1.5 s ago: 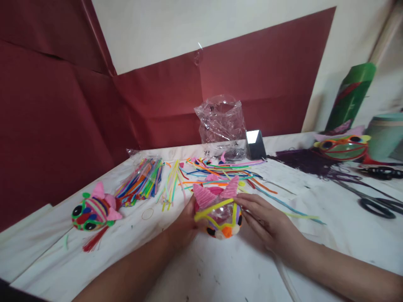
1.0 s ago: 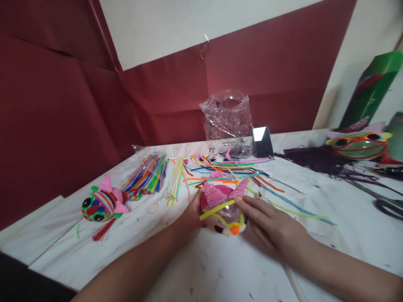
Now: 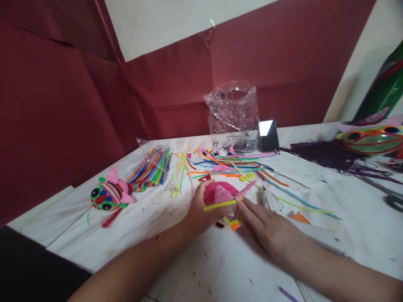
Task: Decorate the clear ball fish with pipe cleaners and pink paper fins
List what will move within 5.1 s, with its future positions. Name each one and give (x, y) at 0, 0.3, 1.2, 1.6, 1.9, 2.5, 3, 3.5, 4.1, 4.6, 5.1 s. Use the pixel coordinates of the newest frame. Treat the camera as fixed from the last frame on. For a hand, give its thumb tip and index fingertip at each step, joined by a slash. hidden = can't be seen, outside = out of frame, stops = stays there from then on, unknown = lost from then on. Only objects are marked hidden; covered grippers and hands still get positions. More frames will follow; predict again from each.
clear ball fish with pink fins and yellow trim: (224, 206) (224, 204) (224, 203) (226, 202) (226, 201) (225, 203) (223, 203) (224, 202) (223, 201) (217, 198) (215, 195)
short yellow pipe cleaner: (220, 205) (217, 200) (220, 203) (225, 198) (227, 200) (227, 199) (229, 198) (228, 198) (226, 197) (218, 193) (216, 190)
left hand: (232, 210)/(216, 184) (226, 201)/(214, 183) (231, 209)/(214, 185) (222, 203)/(217, 180) (223, 204)/(217, 180) (229, 210)/(218, 183) (224, 203)/(218, 182) (225, 204)/(218, 181) (223, 203)/(216, 180) (208, 197)/(214, 175) (208, 194)/(213, 180)
right hand: (252, 220)/(242, 198) (245, 225)/(240, 198) (247, 222)/(235, 203) (252, 215)/(236, 197) (251, 214)/(237, 198) (250, 218)/(236, 201) (250, 219)/(237, 201) (248, 218)/(235, 201) (249, 216)/(236, 201) (265, 172)/(274, 187) (254, 199)/(239, 193)

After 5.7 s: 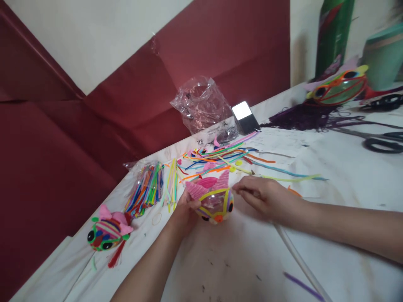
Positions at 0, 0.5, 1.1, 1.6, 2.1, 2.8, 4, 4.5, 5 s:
clear ball fish with pink fins and yellow trim: (212, 199) (216, 206) (217, 206) (216, 205) (216, 204) (216, 204) (216, 198) (223, 199) (229, 198)
short yellow pipe cleaner: (213, 193) (223, 201) (219, 208) (222, 204) (219, 204) (218, 203) (220, 191) (223, 193) (229, 191)
white hot glue gun: (248, 189) (248, 189) (248, 189) (248, 189) (248, 189) (248, 189) (248, 189) (248, 189) (304, 182)
left hand: (204, 203)/(203, 179) (220, 210)/(206, 186) (222, 221)/(208, 187) (213, 208)/(209, 186) (221, 220)/(208, 184) (217, 208)/(206, 186) (210, 200)/(204, 182) (212, 199)/(211, 184) (212, 199)/(211, 183)
right hand: (242, 192)/(231, 196) (239, 218)/(217, 210) (242, 214)/(226, 209) (242, 214)/(225, 209) (240, 211)/(224, 206) (240, 211)/(223, 206) (288, 146)/(286, 144) (301, 204)/(291, 208) (279, 192)/(274, 183)

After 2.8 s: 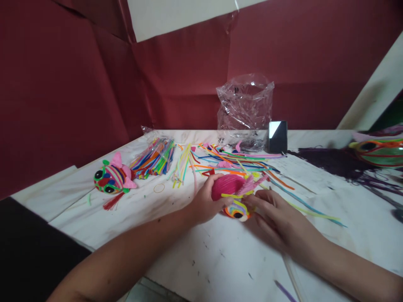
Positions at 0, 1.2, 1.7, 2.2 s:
clear ball fish with pink fins and yellow trim: (233, 196) (232, 192) (241, 196) (244, 197)
short yellow pipe cleaner: (236, 196) (238, 188) (243, 190) (246, 191)
white hot glue gun: (287, 211) (287, 211) (287, 211) (336, 214)
left hand: (234, 200)/(225, 178) (227, 191)/(222, 173) stops
right hand: (258, 212)/(242, 200) (352, 174)/(337, 173) (313, 232)/(302, 231) (318, 211)/(306, 202)

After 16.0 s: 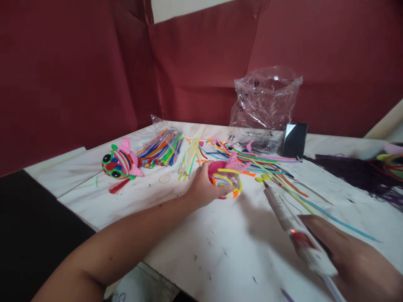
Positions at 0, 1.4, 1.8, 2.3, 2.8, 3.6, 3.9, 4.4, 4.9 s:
clear ball fish with pink fins and yellow trim: (225, 179) (235, 188) (235, 189) (235, 189) (236, 190) stops
short yellow pipe cleaner: (228, 171) (234, 187) (234, 186) (238, 187) (242, 188) (239, 188) (239, 188) (239, 188) (241, 191)
left hand: (234, 189)/(218, 165) (244, 203)/(230, 169) (231, 187)/(229, 168) (233, 184)/(229, 168) (233, 184)/(230, 169) (228, 188)/(236, 171) (230, 185)/(237, 171) (230, 190)/(236, 171) (230, 191)/(234, 173)

